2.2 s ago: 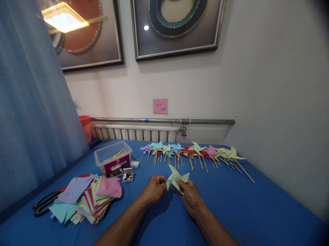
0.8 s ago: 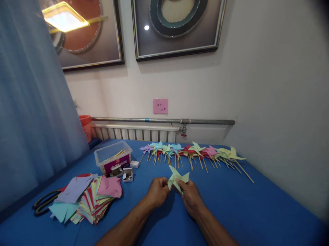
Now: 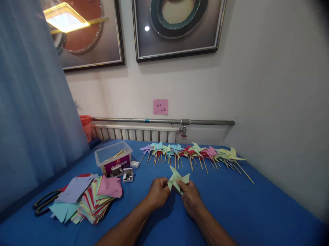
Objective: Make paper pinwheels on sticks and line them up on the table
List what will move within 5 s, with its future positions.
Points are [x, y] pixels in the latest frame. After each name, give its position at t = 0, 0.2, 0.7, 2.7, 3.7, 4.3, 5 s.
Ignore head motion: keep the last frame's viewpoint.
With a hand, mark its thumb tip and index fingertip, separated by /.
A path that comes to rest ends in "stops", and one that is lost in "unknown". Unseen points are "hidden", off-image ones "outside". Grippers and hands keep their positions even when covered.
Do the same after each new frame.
light green paper pinwheel on a stick: [177, 179] [177, 179] [177, 179] [178, 168] [168, 151] stops
left hand: [174, 185]/[169, 190] [175, 185]/[170, 190] [175, 185]/[170, 190] [172, 183]/[170, 187] [161, 163]/[162, 165] [167, 156]/[166, 158] [162, 191]/[163, 194]

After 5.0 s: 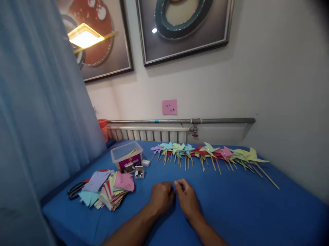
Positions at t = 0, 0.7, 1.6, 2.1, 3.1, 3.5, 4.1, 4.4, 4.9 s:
pink pinwheel paper: [124, 181] [124, 181] [126, 181] [127, 177] [177, 179] [176, 179] [178, 179] [178, 180] [179, 185]
left hand: [171, 189]/[172, 192] [141, 189]/[142, 188] [123, 185]/[124, 190] [122, 173]/[124, 175] [175, 172]/[169, 179] [173, 171]/[168, 177] [176, 174]/[172, 177] [176, 174]/[172, 177] [174, 176]/[172, 179]
right hand: [174, 180]/[174, 187] [174, 185]/[175, 192] [175, 185]/[176, 192] [174, 185]/[176, 192] [182, 175]/[177, 177] [179, 177]/[177, 175] [182, 176]/[181, 180] [185, 173]/[180, 177] [178, 180]/[179, 177]

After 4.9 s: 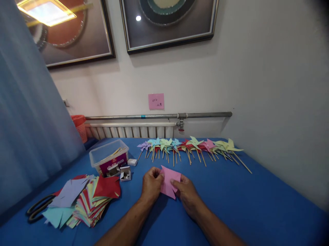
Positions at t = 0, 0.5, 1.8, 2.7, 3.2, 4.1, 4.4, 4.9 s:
left hand: [163, 174]/[162, 177] [164, 178]/[170, 179] [168, 176]/[163, 180] [167, 180]/[162, 182] [168, 181]/[163, 181] [169, 175]/[163, 181] stops
right hand: [168, 178]/[169, 174] [172, 174]/[173, 177] [168, 179]/[172, 176] [177, 169]/[173, 175] [170, 176]/[173, 175] stops

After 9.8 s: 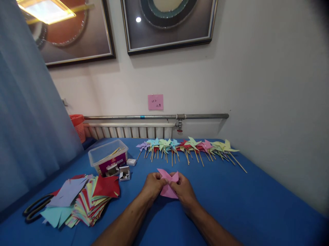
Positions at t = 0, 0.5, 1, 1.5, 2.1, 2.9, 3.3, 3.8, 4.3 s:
pink pinwheel paper: [169, 183] [168, 184] [162, 175] [163, 175] [164, 175] [165, 174] [166, 175] [167, 176] [169, 179]
left hand: [169, 180]/[163, 182] [169, 180]/[162, 182] [161, 171]/[156, 174] [164, 173]/[158, 177] [165, 174]/[158, 178] [165, 175]/[160, 178] [166, 175]/[160, 178] [167, 175]/[161, 178] [169, 178]/[164, 180]
right hand: [167, 180]/[168, 175] [167, 181]/[168, 175] [166, 184]/[168, 169] [167, 178]/[168, 184] [167, 179]/[169, 185] [168, 179]/[171, 185] [167, 179]/[171, 186] [170, 173]/[171, 171] [166, 176]/[167, 179]

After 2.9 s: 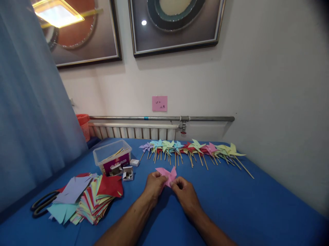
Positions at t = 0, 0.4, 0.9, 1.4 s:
right hand: [171, 181]/[174, 188] [171, 181]/[174, 188] [174, 175]/[175, 173] [170, 178]/[171, 181]

